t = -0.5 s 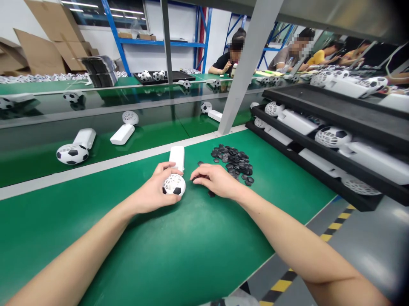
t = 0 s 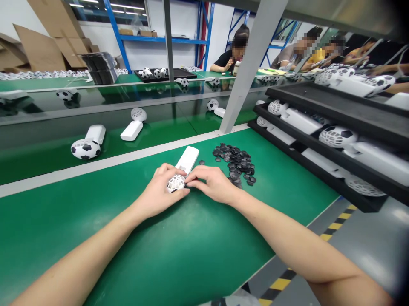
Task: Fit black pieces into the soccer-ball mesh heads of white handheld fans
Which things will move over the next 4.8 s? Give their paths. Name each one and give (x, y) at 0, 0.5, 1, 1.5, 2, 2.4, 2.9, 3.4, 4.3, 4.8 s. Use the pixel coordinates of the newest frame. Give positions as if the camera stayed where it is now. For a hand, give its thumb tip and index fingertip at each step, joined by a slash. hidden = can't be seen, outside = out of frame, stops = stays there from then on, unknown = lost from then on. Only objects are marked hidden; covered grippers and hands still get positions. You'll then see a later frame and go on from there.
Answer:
white handheld soccer-ball fan: (183, 170) (186, 173) (186, 172) (99, 126) (124, 129) stops
white handheld soccer-ball fan: (134, 126) (134, 126) (134, 126) (134, 126) (169, 112) (175, 131) (170, 182) (174, 187) (178, 185) (168, 177)
small black plastic piece: hidden hidden hidden hidden hidden hidden (202, 168) (189, 187) (186, 188) (175, 187)
left hand: (188, 190)/(187, 176) (180, 193)/(184, 177) (183, 190)/(184, 178) (106, 136)/(95, 133) (175, 126)/(163, 119) (163, 148)/(158, 134) (172, 197)/(184, 171) (186, 192)/(184, 160) (179, 191)/(183, 166) (168, 185)/(187, 169)
right hand: (189, 184)/(186, 186) (187, 186)/(184, 190) (183, 184)/(190, 173) (204, 182)/(204, 175) (207, 179)/(205, 178) (204, 169)/(202, 172) (203, 168)/(202, 170) (190, 189)/(191, 187) (217, 158)/(219, 156) (203, 172)/(196, 174)

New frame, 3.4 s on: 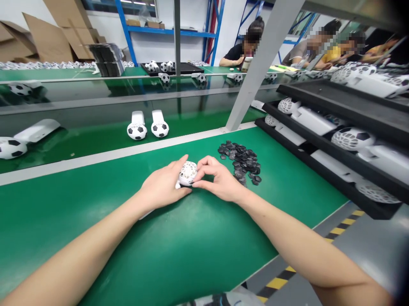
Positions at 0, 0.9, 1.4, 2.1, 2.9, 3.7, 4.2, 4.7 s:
white handheld soccer-ball fan: (179, 182) (184, 181) (174, 172) (167, 172) (169, 173) (171, 170) (180, 171) (187, 170)
small black plastic piece: (193, 183) (190, 184) (179, 182) (176, 184) (176, 184) (177, 183) hidden hidden
left hand: (190, 188)/(189, 156) (183, 187)/(188, 162) (172, 180)/(191, 165) (194, 191)/(191, 169) (196, 195)/(191, 168) (194, 189)/(192, 169) (196, 196)/(195, 169) (184, 197)/(201, 173)
right hand: (194, 185)/(195, 184) (222, 156)/(224, 154) (208, 169)/(201, 171) (192, 186)/(191, 184) (195, 187)/(192, 188) (191, 185)/(196, 174) (219, 168)/(217, 167) (206, 180)/(199, 177)

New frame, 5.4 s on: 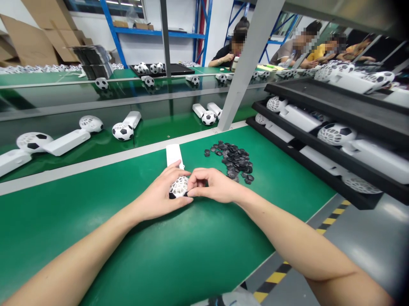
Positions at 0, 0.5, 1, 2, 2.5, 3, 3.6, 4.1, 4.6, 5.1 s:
white handheld soccer-ball fan: (177, 173) (179, 172) (175, 171) (179, 177) (182, 176) (183, 174) (174, 165) (124, 101) (138, 114) (138, 114)
white handheld soccer-ball fan: (72, 139) (72, 139) (72, 139) (72, 139) (72, 139) (72, 139) (72, 139) (72, 139) (181, 109) (163, 184)
left hand: (190, 198)/(192, 177) (185, 198)/(191, 179) (188, 198)/(184, 177) (171, 197)/(179, 175) (171, 197)/(181, 176) (182, 196)/(182, 176) (167, 181)/(167, 165) (126, 115)/(115, 120) (169, 127)/(161, 121) (160, 199)/(157, 172)
right hand: (189, 195)/(191, 192) (194, 164)/(194, 165) (209, 158)/(206, 155) (198, 168)/(196, 172) (193, 180)/(187, 181) (182, 188)/(180, 193) (196, 172)/(197, 170) (226, 162)/(223, 163) (226, 160)/(223, 161) (216, 159)/(214, 161)

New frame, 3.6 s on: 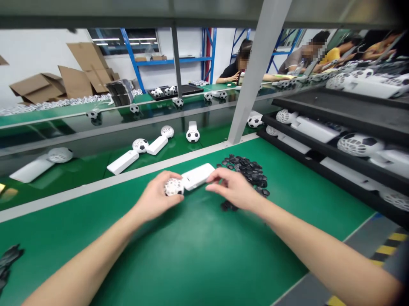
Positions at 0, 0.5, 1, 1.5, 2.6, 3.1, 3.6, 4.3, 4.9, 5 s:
white handheld soccer-ball fan: (189, 180) (148, 129) (158, 137) stops
white handheld soccer-ball fan: (160, 142) (160, 142) (177, 136) (174, 199) (185, 199) (185, 200) (170, 195) (170, 190) stops
left hand: (182, 193)/(181, 178) (146, 135)/(137, 139) (181, 142)/(174, 137) (175, 212)/(172, 185) (202, 205)/(193, 180) (200, 205)/(194, 180) (175, 197)/(193, 177) (199, 201)/(193, 181) (198, 207)/(194, 182) (197, 207)/(193, 181)
right hand: (209, 185)/(209, 183) (238, 175)/(235, 175) (237, 172)/(235, 174) (228, 172)/(226, 174) (197, 200)/(197, 183) (211, 173)/(210, 168) (216, 172)/(217, 173) (195, 197)/(198, 191) (209, 182)/(214, 182) (225, 175)/(225, 174)

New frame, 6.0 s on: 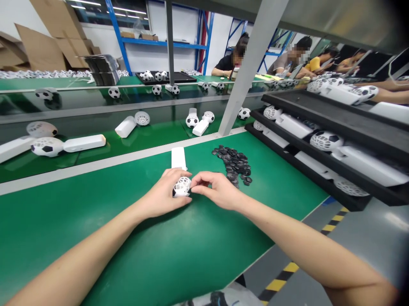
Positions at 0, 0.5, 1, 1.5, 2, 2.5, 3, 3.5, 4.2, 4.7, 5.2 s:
white handheld soccer-ball fan: (180, 172) (179, 171) (182, 168) (177, 169) (185, 177) (186, 176) (186, 175) (191, 169) (214, 118) stops
white handheld soccer-ball fan: (131, 124) (131, 124) (131, 124) (131, 124) (131, 124) (131, 124) (131, 124) (131, 124) (186, 116) (164, 173) (161, 177)
small black plastic piece: hidden hidden hidden hidden (195, 182) (189, 187) (186, 189) hidden hidden hidden hidden
left hand: (189, 198)/(193, 178) (191, 193)/(193, 178) (187, 195)/(192, 180) (191, 202)/(191, 179) (174, 199)/(187, 179) (180, 199)/(188, 180) (186, 193)/(187, 179) (187, 184)/(191, 172) (184, 117)/(179, 117) (153, 170)/(155, 175) (135, 168)/(133, 162)
right hand: (193, 189)/(192, 192) (188, 188)/(192, 187) (200, 160)/(202, 162) (215, 155)/(215, 156) (198, 183)/(195, 184) (193, 189)/(190, 191) (188, 190)/(190, 190) (193, 184)/(197, 177) (229, 170)/(225, 169) (190, 169)/(177, 161) (189, 172)/(181, 156)

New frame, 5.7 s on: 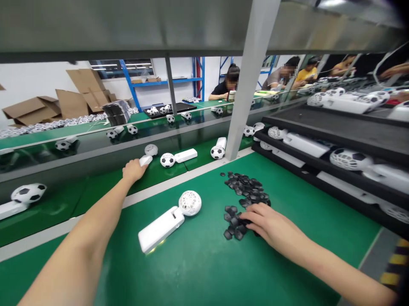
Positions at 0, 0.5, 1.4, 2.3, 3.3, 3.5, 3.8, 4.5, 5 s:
white handheld soccer-ball fan: (169, 222) (169, 222) (192, 225) (192, 225) (184, 221) stops
white handheld soccer-ball fan: (146, 159) (96, 231) (91, 246) stops
left hand: (149, 164)/(140, 163) (100, 255)/(98, 226) (212, 235)/(206, 203) (203, 232)/(203, 205) (191, 227)/(207, 204) (196, 233)/(206, 203) (219, 238)/(206, 210) (219, 242)/(209, 213) (219, 236)/(210, 213)
right hand: (249, 223)/(240, 220) (240, 218)/(231, 217) (210, 230)/(211, 226) (231, 206)/(230, 206) (228, 206)/(225, 208) (225, 216)/(221, 217) (214, 232)/(217, 230) (214, 234)/(219, 220) (213, 231)/(218, 223)

